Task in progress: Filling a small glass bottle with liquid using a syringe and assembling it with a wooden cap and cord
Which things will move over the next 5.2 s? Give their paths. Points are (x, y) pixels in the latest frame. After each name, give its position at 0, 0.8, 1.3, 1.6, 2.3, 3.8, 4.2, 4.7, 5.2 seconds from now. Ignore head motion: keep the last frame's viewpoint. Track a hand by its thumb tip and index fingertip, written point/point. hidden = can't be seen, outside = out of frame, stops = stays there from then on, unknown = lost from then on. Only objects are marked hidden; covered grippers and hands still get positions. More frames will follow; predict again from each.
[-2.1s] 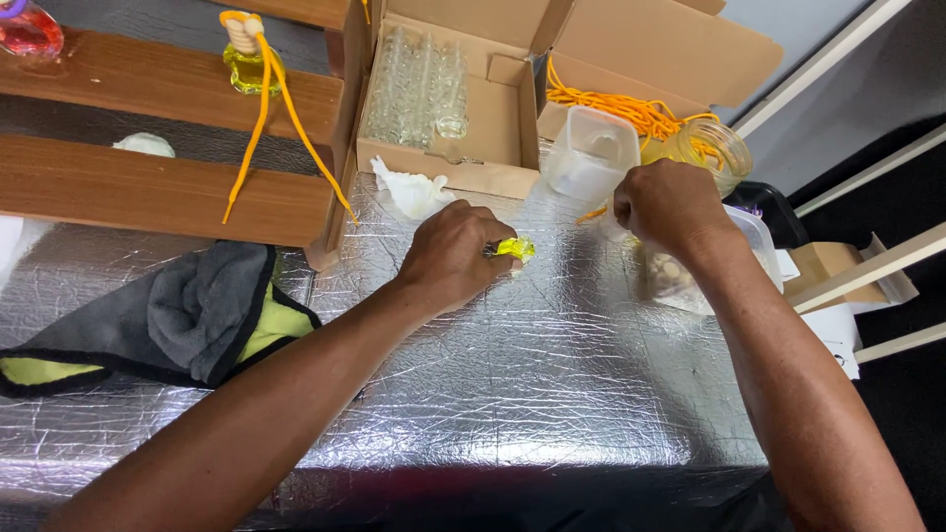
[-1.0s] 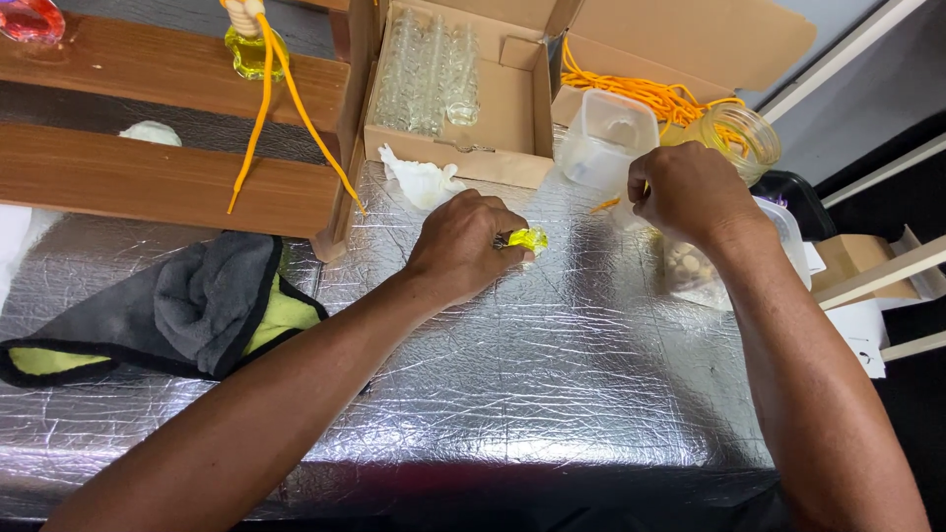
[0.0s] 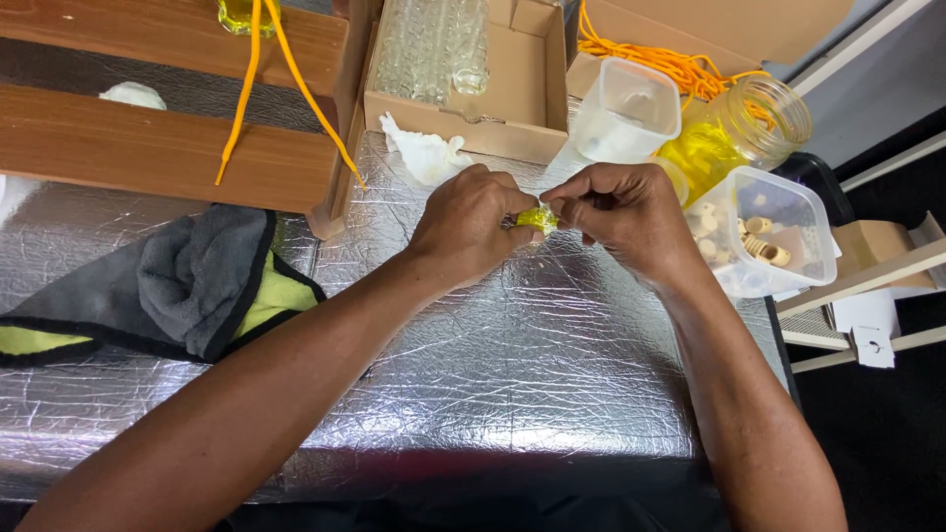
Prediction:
small glass bottle of yellow liquid: (535, 219) (536, 224) (526, 224) (539, 221) (535, 227) (534, 188) (512, 157) (547, 199) (537, 182)
crumpled white tissue: (426, 154) (426, 154) (426, 154) (426, 154) (417, 122) (546, 186) (538, 187) (365, 163) (396, 182)
tiny translucent plastic stopper: (544, 202) hidden hidden hidden hidden hidden (515, 135) (528, 148) (542, 161)
left hand: (529, 237)/(537, 213) (527, 235)/(534, 224) (525, 230)/(529, 223) (540, 237)/(539, 221) (539, 221)/(532, 210) (534, 203)/(540, 138) (518, 177)/(509, 129) (538, 190)/(545, 186) (534, 183)/(547, 167)
right hand: (551, 211)/(551, 197) (546, 209)/(553, 206) (540, 210)/(544, 208) (563, 175)/(561, 156) (429, 134)/(410, 117) (543, 184)/(553, 187) (550, 187)/(554, 177) (430, 168)/(394, 138) (529, 209)/(545, 140)

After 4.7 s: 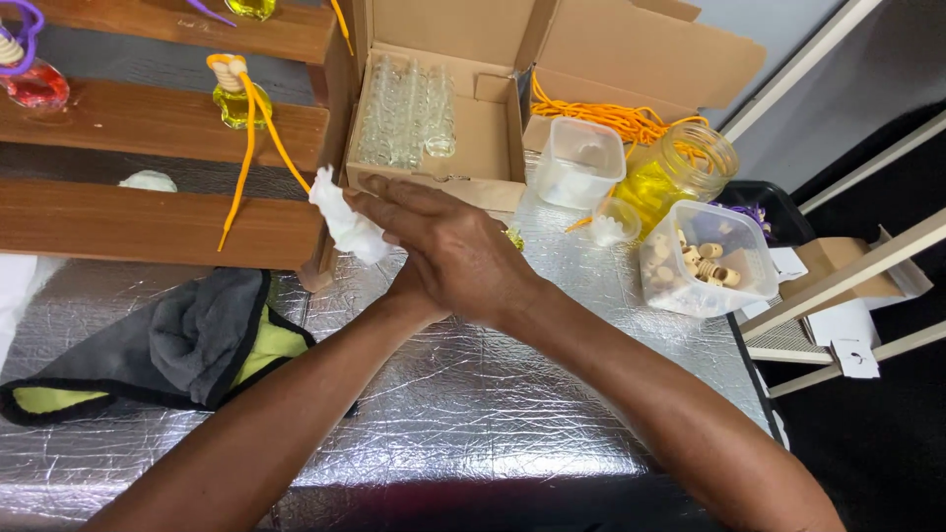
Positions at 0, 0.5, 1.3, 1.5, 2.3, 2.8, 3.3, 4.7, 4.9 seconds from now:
small glass bottle of yellow liquid: (513, 238) (502, 224) (503, 242) (500, 243) (496, 234) (496, 245) (495, 245) (482, 233) (488, 237)
crumpled white tissue: (347, 219) (376, 233) (376, 233) (376, 233) (376, 233) hidden hidden (504, 241) (490, 215)
left hand: (505, 231)/(510, 226) (499, 225)/(509, 210) (508, 248)/(515, 238) (506, 256)/(511, 245) (505, 251)/(511, 237) (497, 262)/(501, 211) (496, 252)/(505, 192) (485, 241)/(466, 171) (491, 251)/(478, 179)
right hand: (396, 220)/(365, 198) (493, 248)/(501, 188) (503, 262)/(514, 221) (502, 269)/(514, 229) (512, 217)/(510, 182) (332, 272)/(343, 241) (369, 238)/(355, 235) (509, 232)/(507, 215) (508, 225)/(505, 208)

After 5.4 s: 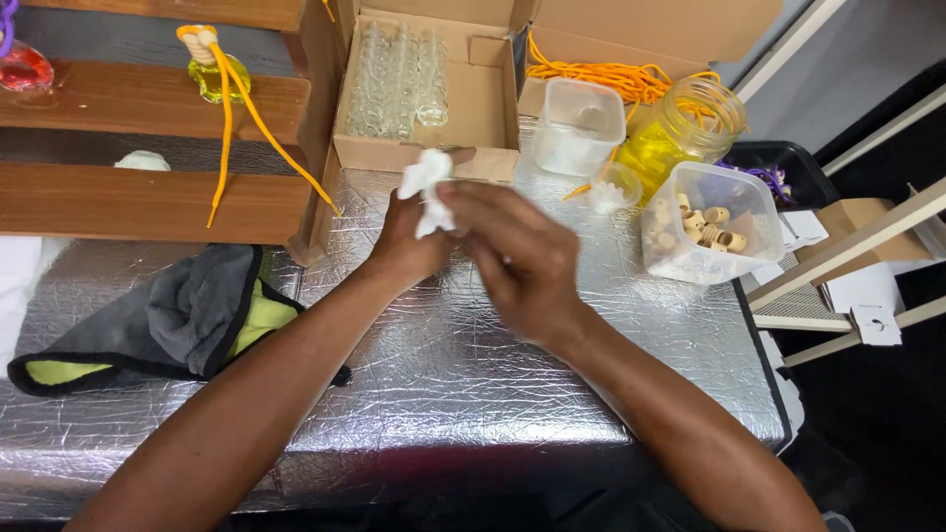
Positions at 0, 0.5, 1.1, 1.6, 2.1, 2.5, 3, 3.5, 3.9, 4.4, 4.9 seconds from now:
small glass bottle of yellow liquid: (483, 203) (485, 198) (489, 201) (490, 207) (488, 221) (509, 239) (501, 250) (515, 285) (505, 278) (512, 278) (518, 297)
crumpled white tissue: (429, 189) (321, 276) stops
tiny translucent plastic stopper: hidden hidden (498, 183) (496, 190) (497, 205) (517, 222) hidden hidden hidden hidden hidden
left hand: (471, 189)/(478, 155) (493, 212)/(489, 152) (497, 214)/(502, 158) (503, 237)/(500, 184) (508, 252)/(507, 194) (523, 271)/(527, 211) (512, 293)/(529, 239) (520, 319)/(540, 270) (518, 323)/(533, 272) (517, 319)/(535, 262) (527, 329)/(544, 273)
right hand: (454, 226)/(429, 205) (491, 232)/(492, 171) (494, 226)/(502, 171) (499, 225)/(499, 188) (501, 222)/(509, 203) (519, 198)/(515, 193) (520, 201)/(510, 188) (515, 206)/(506, 195) stops

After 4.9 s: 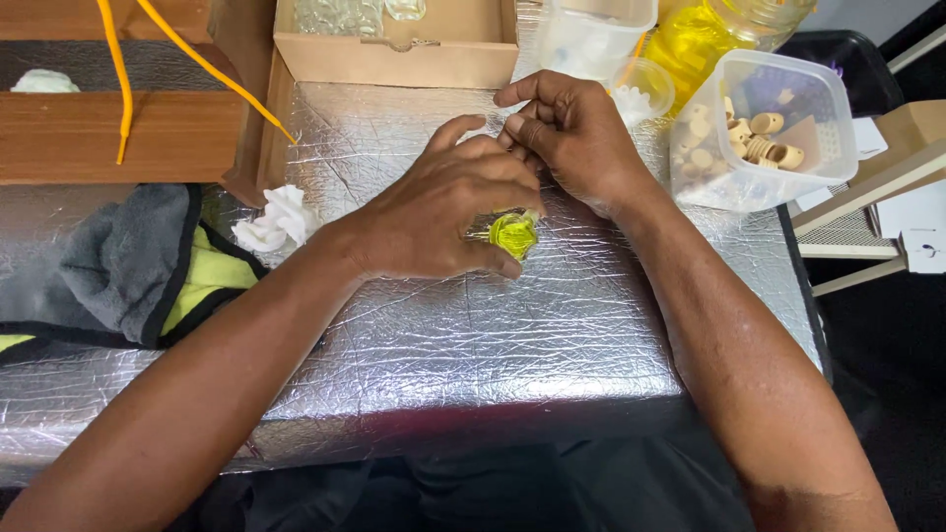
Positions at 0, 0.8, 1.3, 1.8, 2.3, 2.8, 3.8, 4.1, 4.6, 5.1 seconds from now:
small glass bottle of yellow liquid: (513, 233) (494, 188) (516, 216) (494, 195) (506, 199) (515, 228) (515, 244) (507, 233) (492, 189) (473, 156)
left hand: (524, 272)/(544, 202) (517, 245)/(526, 171) (535, 255)/(543, 186) (511, 248)/(526, 181) (523, 247)/(534, 177) (525, 268)/(544, 200) (523, 284)/(544, 220) (517, 276)/(537, 206) (505, 249)/(521, 177) (489, 206)/(496, 116)

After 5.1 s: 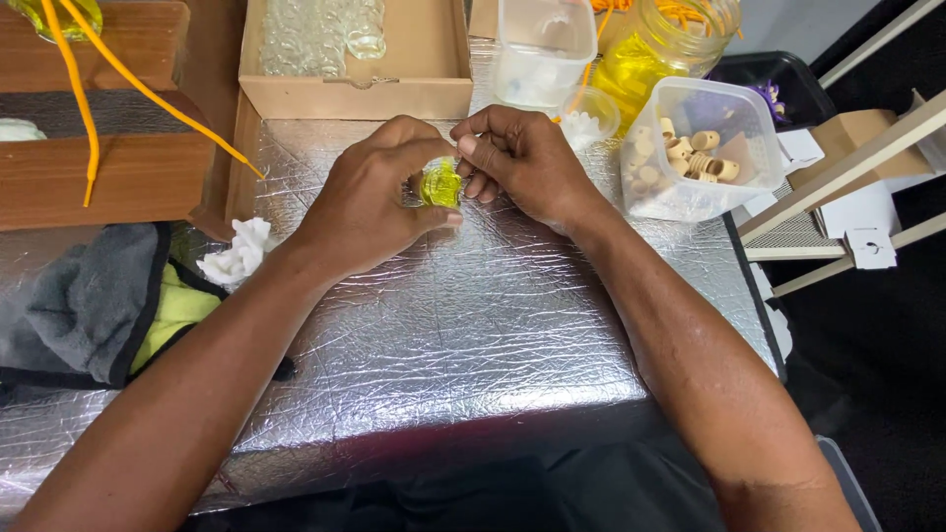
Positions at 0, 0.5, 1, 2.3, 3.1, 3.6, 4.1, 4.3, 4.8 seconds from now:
small glass bottle of yellow liquid: (439, 183) (431, 175) (430, 166) (424, 170) stops
ribbed wooden cap: hidden hidden hidden hidden hidden (514, 206) (502, 259) (499, 276) (498, 280)
left hand: (458, 230)/(459, 145) (444, 211)/(446, 136) (440, 192)/(448, 138) (433, 192)/(444, 151) (452, 178)/(460, 127) (508, 235)/(538, 188) (501, 281)/(519, 263) (499, 292)/(510, 290) (497, 301)/(510, 298)
right hand: (459, 143)/(454, 143) (442, 181)/(439, 172) (443, 176)/(442, 164) (682, 150)/(680, 144) (676, 155)/(678, 139) (534, 213)/(528, 215) (580, 15)/(588, 18) (578, 33)/(592, 37) outside

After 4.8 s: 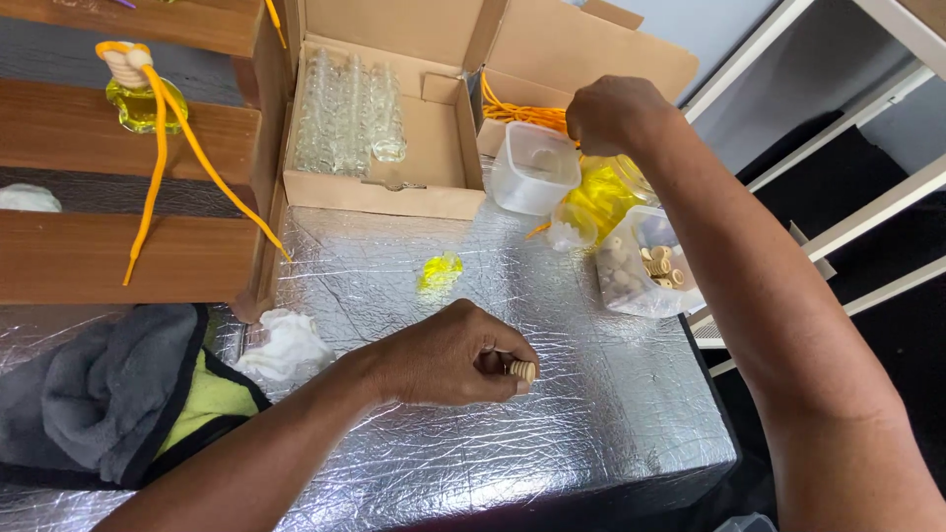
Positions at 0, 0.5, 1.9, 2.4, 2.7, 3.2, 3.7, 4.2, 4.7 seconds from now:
ribbed wooden cap: (522, 369) (524, 370) (520, 365) (522, 343) (518, 337) (517, 352) (518, 361) (519, 366) (518, 374)
orange cord: hidden (603, 132) (616, 331) (635, 344) (664, 361) (670, 361) (670, 361) (668, 360) (662, 359)
left hand: (522, 389)/(532, 387) (525, 387)/(536, 384) (524, 384)/(541, 373) (524, 353)/(539, 349) (520, 345)/(530, 343) (516, 369)/(523, 362) (519, 390)/(531, 366) (521, 392)/(527, 375) (523, 397)/(522, 390)
right hand: (600, 136)/(586, 141) (606, 105)/(594, 101) (537, 383)/(528, 374) (564, 374)/(550, 367) (581, 369)/(567, 356) (571, 385)/(569, 378) (557, 384)/(558, 377) (556, 382)/(557, 379) (544, 391)/(547, 382)

